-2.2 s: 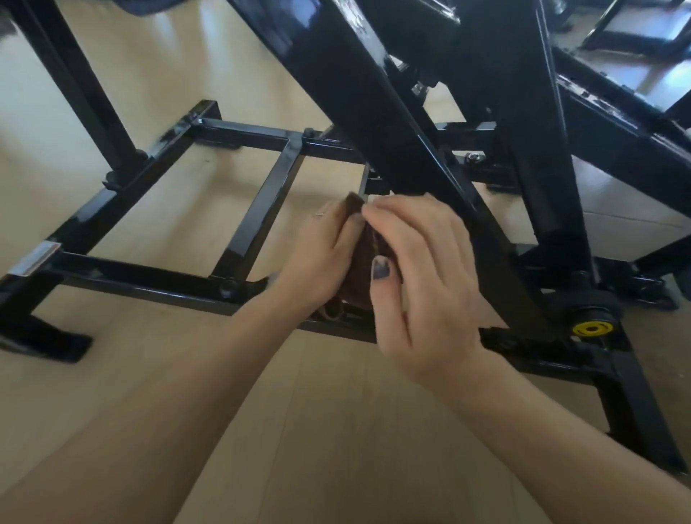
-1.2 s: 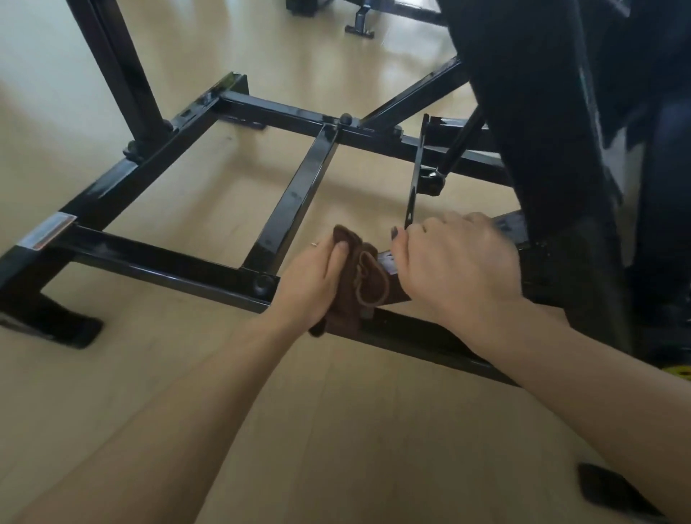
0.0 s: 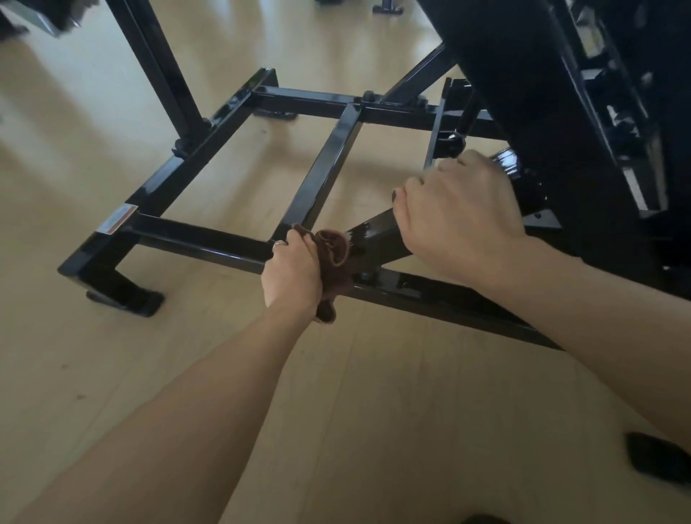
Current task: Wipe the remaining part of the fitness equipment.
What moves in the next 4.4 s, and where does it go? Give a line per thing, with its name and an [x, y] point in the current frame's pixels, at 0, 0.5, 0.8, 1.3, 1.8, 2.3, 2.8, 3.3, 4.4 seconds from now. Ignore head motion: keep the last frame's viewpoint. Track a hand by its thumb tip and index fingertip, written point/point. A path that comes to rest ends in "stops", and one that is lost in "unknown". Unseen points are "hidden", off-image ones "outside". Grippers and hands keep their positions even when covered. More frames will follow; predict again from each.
brown towel: [330, 268] [413, 328] [435, 317] [396, 276] [526, 314] [405, 284] [529, 300] [398, 302] [487, 261]
left hand: [314, 252]/[301, 247] [391, 277]/[396, 296] [415, 268]/[423, 288] [419, 241]/[392, 212] [420, 234]/[391, 214] stops
right hand: [395, 182]/[432, 212] [445, 307]/[448, 266] [434, 292]/[442, 270] [382, 289]/[395, 258] [531, 308]/[538, 292] [404, 281]/[409, 268] [523, 311]/[533, 299] [395, 286]/[400, 268] [485, 269]/[494, 234]

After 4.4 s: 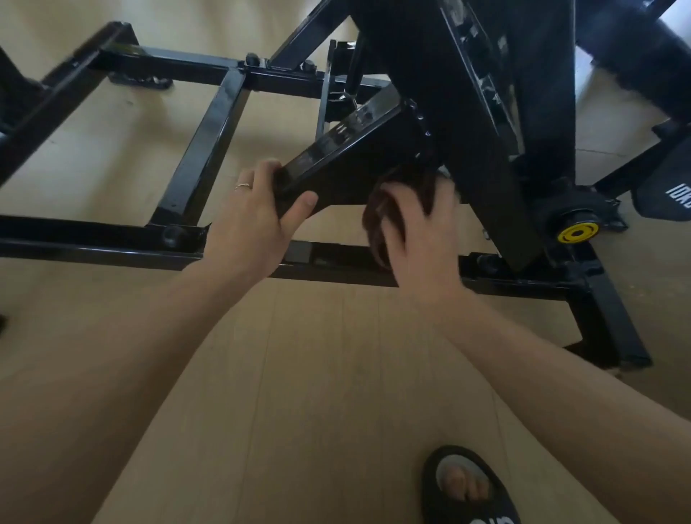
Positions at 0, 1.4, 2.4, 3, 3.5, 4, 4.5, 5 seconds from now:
brown towel: [387, 214] [410, 183] [375, 206] [336, 242] [306, 252] [348, 244] [222, 290] [131, 222]
left hand: [312, 193]/[284, 172] [311, 192]/[282, 169] [311, 192]/[284, 167] [311, 193]/[286, 170] [313, 196]/[287, 176] [315, 198]/[292, 175] [230, 173]/[233, 147] [127, 264]/[126, 210]
right hand: [386, 222]/[389, 186] [406, 168]/[420, 152] [383, 202]/[378, 174] [342, 260]/[335, 241] [320, 286]/[304, 264] [354, 267]/[342, 248] [211, 265]/[187, 253] [127, 217]/[119, 195]

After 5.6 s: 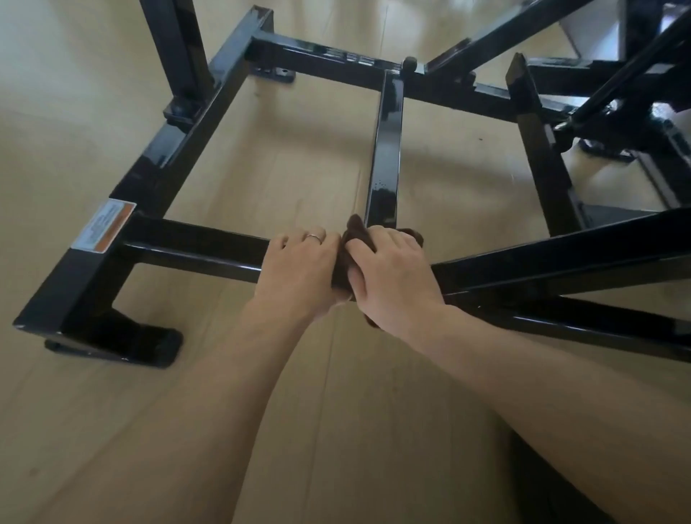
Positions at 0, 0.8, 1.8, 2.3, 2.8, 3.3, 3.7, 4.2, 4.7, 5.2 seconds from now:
brown towel: [352, 251] [357, 223] [375, 153] [369, 176] [368, 162] [332, 234] [228, 228] [291, 240] [143, 223] [143, 226]
left hand: [348, 282]/[333, 250] [355, 287]/[336, 247] [358, 292]/[331, 254] [358, 290]/[330, 254] [359, 291]/[333, 255] [261, 294]/[250, 217] [206, 288]/[209, 220] [142, 304]/[74, 241] [98, 316]/[61, 290] [103, 314]/[66, 287]
right hand: [354, 263]/[358, 257] [348, 234]/[347, 222] [374, 137]/[375, 130] [369, 166]/[370, 165] [370, 147]/[370, 147] [327, 245]/[326, 234] [220, 224]/[222, 217] [284, 250]/[290, 237] [138, 241]/[149, 228] [154, 244]/[144, 223]

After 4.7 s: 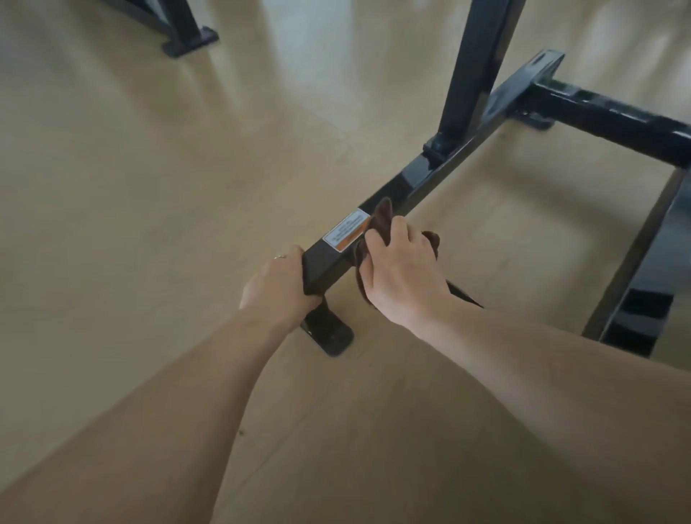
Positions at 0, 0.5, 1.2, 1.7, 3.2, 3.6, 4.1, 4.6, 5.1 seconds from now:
brown towel: [376, 240] [374, 241] [350, 221] [344, 198] [326, 246] [283, 272] [395, 188] [333, 237] [487, 337]
left hand: [313, 295]/[301, 265] [318, 296]/[304, 264] [320, 291]/[303, 263] [319, 287]/[304, 260] [302, 315]/[299, 275] [301, 319]/[301, 270] [332, 276]/[309, 265] [337, 278]/[312, 267] [333, 282]/[314, 266]
right hand: [367, 253]/[377, 244] [375, 260]/[375, 238] [342, 198]/[345, 203] [345, 203]/[345, 208] [320, 210]/[325, 214] [279, 255]/[285, 259] [383, 151]/[389, 163] [328, 213]/[328, 210] [514, 317]/[520, 302]

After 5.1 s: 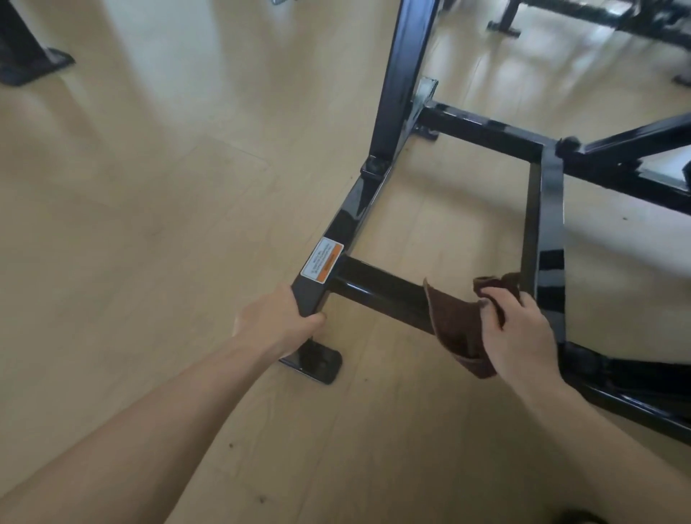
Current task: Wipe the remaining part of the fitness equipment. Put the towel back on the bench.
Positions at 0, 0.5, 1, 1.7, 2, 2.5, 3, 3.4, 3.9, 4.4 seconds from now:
brown towel: [466, 324] [343, 275] [458, 316] [337, 220] [344, 214] [305, 307] [376, 243] [365, 279] [405, 240] outside
left hand: [322, 312]/[295, 302] [322, 308]/[297, 308] [320, 308]/[294, 300] [321, 304]/[295, 301] [319, 304]/[295, 300] [334, 345]/[284, 277] [331, 186]/[347, 196] [347, 107]/[347, 125] [470, 38]/[429, 87] unknown
right hand: [484, 303]/[482, 289] [336, 259]/[344, 246] [465, 301]/[467, 289] [322, 191]/[319, 195] [330, 183]/[328, 188] [294, 267]/[282, 275] [404, 216]/[398, 238] [446, 224]/[441, 233] [566, 218]/[547, 185] outside

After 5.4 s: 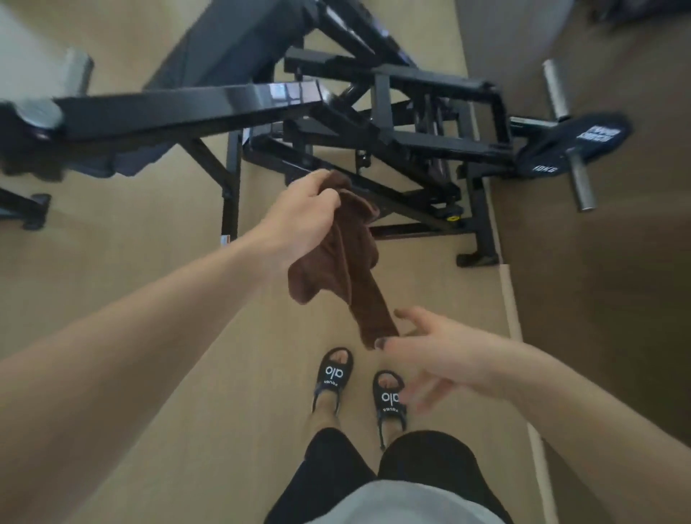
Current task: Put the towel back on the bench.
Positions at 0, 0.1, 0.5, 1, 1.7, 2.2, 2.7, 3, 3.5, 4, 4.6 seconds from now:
brown towel: [340, 254] [358, 226] [448, 183] [612, 157] outside outside outside outside outside outside outside
left hand: [335, 190]/[354, 183] [370, 165]/[387, 162] [512, 100]/[527, 116] [615, 130]/[628, 121] outside outside outside outside outside outside outside
right hand: [377, 356]/[387, 305] [421, 345]/[422, 296] [503, 152]/[527, 111] outside outside outside outside outside outside outside outside

